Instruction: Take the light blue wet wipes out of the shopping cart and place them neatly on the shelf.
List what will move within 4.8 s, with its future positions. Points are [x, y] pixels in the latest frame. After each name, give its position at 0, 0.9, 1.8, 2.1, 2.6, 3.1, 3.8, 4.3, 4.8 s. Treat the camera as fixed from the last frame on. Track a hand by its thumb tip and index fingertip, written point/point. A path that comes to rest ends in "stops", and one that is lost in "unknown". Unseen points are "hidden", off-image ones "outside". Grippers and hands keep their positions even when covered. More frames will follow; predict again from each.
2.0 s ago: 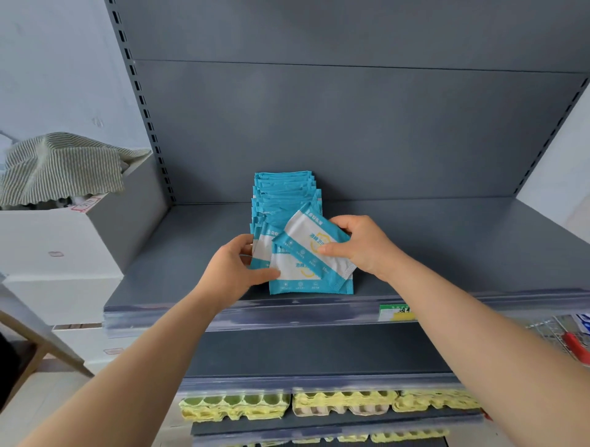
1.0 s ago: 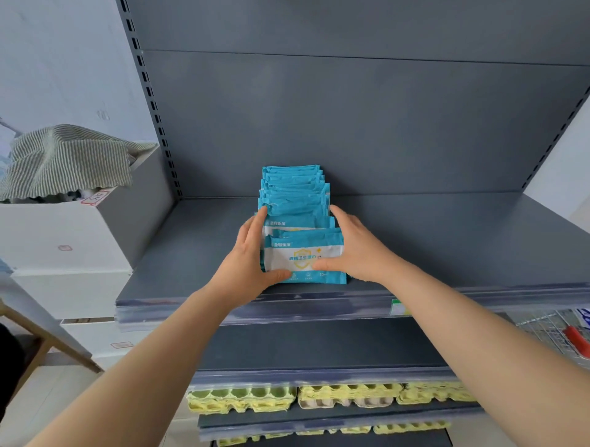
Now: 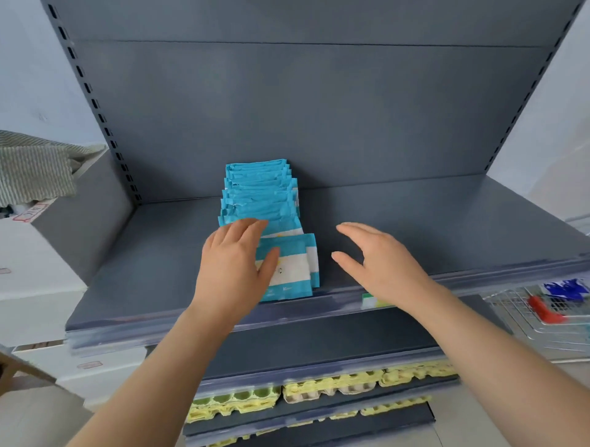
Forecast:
light blue wet wipes pack: hidden outside outside outside outside [572, 333] [577, 273] outside outside
left hand: [273, 247]/[262, 223] outside outside outside outside/[588, 331] [575, 323]/[567, 322] [587, 273]/[573, 262] outside outside
right hand: [332, 250]/[334, 221] outside outside outside outside outside outside outside outside

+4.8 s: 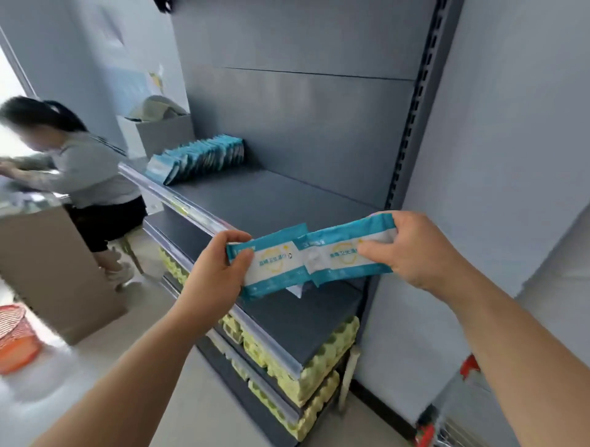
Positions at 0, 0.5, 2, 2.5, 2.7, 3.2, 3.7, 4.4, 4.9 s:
light blue wet wipes pack: [270, 262] [177, 189] [146, 159] [164, 153] [165, 150] [161, 151] [156, 150] stops
light blue wet wipes pack: [348, 250] [216, 175] [152, 159] [159, 162] [159, 162] [154, 165] stops
left hand: [250, 247]/[251, 239] [156, 176]/[161, 176] [151, 150]/[155, 156] [159, 167]/[162, 157] [156, 168]/[161, 154] [153, 164]/[166, 148] [152, 165]/[161, 148] [160, 154]/[171, 149] [187, 142]/[194, 147]
right hand: [360, 248]/[355, 238] [228, 176]/[227, 170] [162, 161]/[168, 158] [166, 166]/[180, 156] [164, 166]/[187, 151] [168, 164]/[185, 152] [170, 160]/[187, 151] [162, 141]/[189, 151] [198, 148]/[208, 149]

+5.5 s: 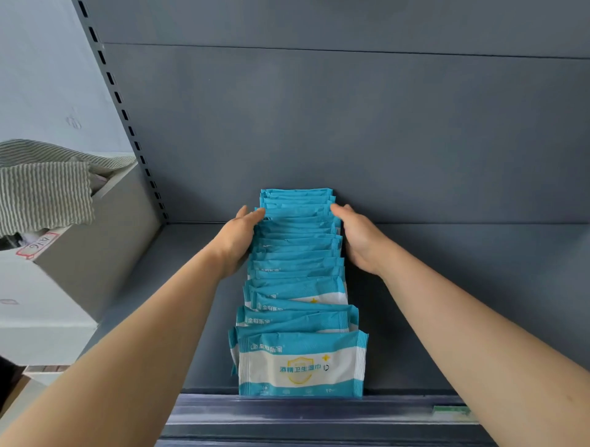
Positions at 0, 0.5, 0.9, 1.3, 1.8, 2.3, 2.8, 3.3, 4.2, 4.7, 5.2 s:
left hand: [267, 212]/[254, 209] [261, 196]/[260, 204] [254, 229]/[256, 229] [237, 230]/[232, 234] [272, 349]/[273, 291] [258, 347]/[247, 349] [261, 346]/[256, 277] [260, 346]/[255, 290] [254, 348]/[251, 324] [259, 343]/[251, 299] [258, 344]/[238, 284]
right hand: [326, 205]/[330, 206] [333, 202]/[318, 209] [329, 216]/[324, 218] [338, 225]/[337, 223] [315, 308]/[302, 297] [330, 320]/[334, 323] [330, 302]/[321, 308] [348, 288]/[342, 296] [340, 308]/[328, 307] [361, 299]/[348, 293] [356, 298]/[334, 294]

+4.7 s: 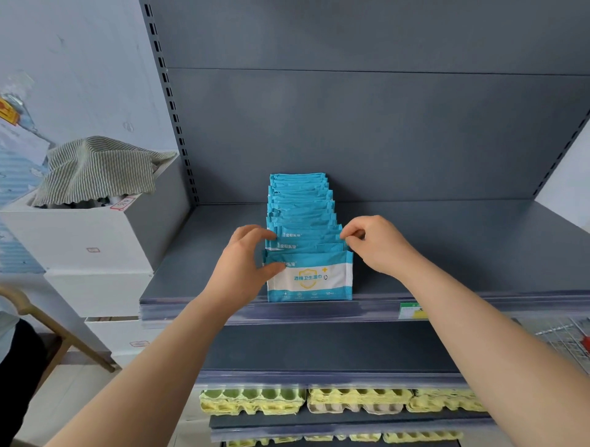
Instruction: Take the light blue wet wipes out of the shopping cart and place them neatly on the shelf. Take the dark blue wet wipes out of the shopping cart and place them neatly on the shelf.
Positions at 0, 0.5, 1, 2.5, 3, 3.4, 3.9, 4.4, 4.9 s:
left hand: [281, 261]/[274, 234] [280, 262]/[264, 227] [291, 263]/[287, 245] [287, 185]/[276, 180] [557, 280]/[535, 267] outside outside outside outside
right hand: [350, 234]/[341, 233] [346, 238]/[331, 237] [332, 237]/[313, 239] [343, 191]/[349, 185] outside outside outside outside outside

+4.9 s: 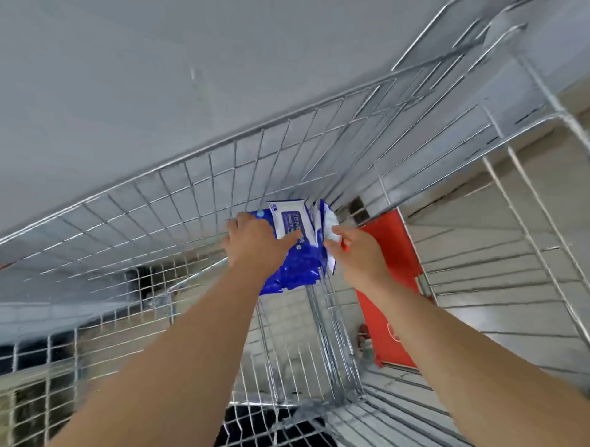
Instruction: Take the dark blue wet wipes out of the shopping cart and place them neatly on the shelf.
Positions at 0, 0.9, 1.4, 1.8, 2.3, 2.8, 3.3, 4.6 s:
dark blue wet wipes pack: [294, 232] [259, 245] [253, 245] [210, 270] hidden hidden hidden hidden
dark blue wet wipes pack: [328, 230] [306, 251] [310, 256] [310, 252] hidden hidden hidden hidden
dark blue wet wipes pack: hidden [284, 229] [275, 233] [239, 260] hidden hidden hidden hidden
left hand: [297, 232]/[272, 237] [250, 242]/[237, 232] [260, 243]/[250, 235] [216, 267]/[200, 260] unknown
right hand: [327, 243]/[331, 231] [302, 263]/[310, 243] [310, 262]/[326, 255] [315, 259]/[339, 236] unknown

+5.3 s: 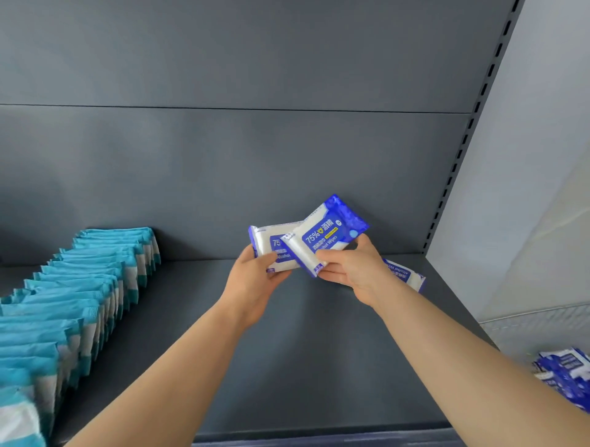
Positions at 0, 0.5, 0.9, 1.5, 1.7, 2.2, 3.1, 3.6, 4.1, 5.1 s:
dark blue wet wipes pack: [281, 246] [289, 224] [286, 233] [285, 227] stops
dark blue wet wipes pack: [324, 235] [302, 243] [286, 242] [284, 234] [284, 234] [284, 234] [284, 234] [284, 234] [284, 234] hidden
dark blue wet wipes pack: [402, 275] [402, 275] [392, 271] [381, 267] [370, 254] [354, 245] [293, 252] [285, 253] [282, 254] [319, 295]
dark blue wet wipes pack: [372, 285] [372, 285] [372, 285] [372, 296] [350, 275] [291, 257] [271, 241] [286, 236] [285, 245] [285, 245]
left hand: [276, 257]/[280, 239] [275, 239]/[278, 232] [274, 256]/[266, 241] [268, 246]/[240, 235] [294, 244]/[285, 243] [271, 269]/[271, 257] [279, 257]/[259, 241] [266, 256]/[257, 246] [256, 245]/[253, 247] [505, 288]/[495, 271]
right hand: [315, 254]/[333, 240] [319, 249]/[320, 242] [323, 248]/[325, 234] [372, 276]/[384, 272] [361, 258]/[361, 253] [360, 247]/[353, 241] [311, 262]/[312, 261] [308, 264]/[317, 262] [317, 251]/[320, 253] [550, 295]/[539, 274]

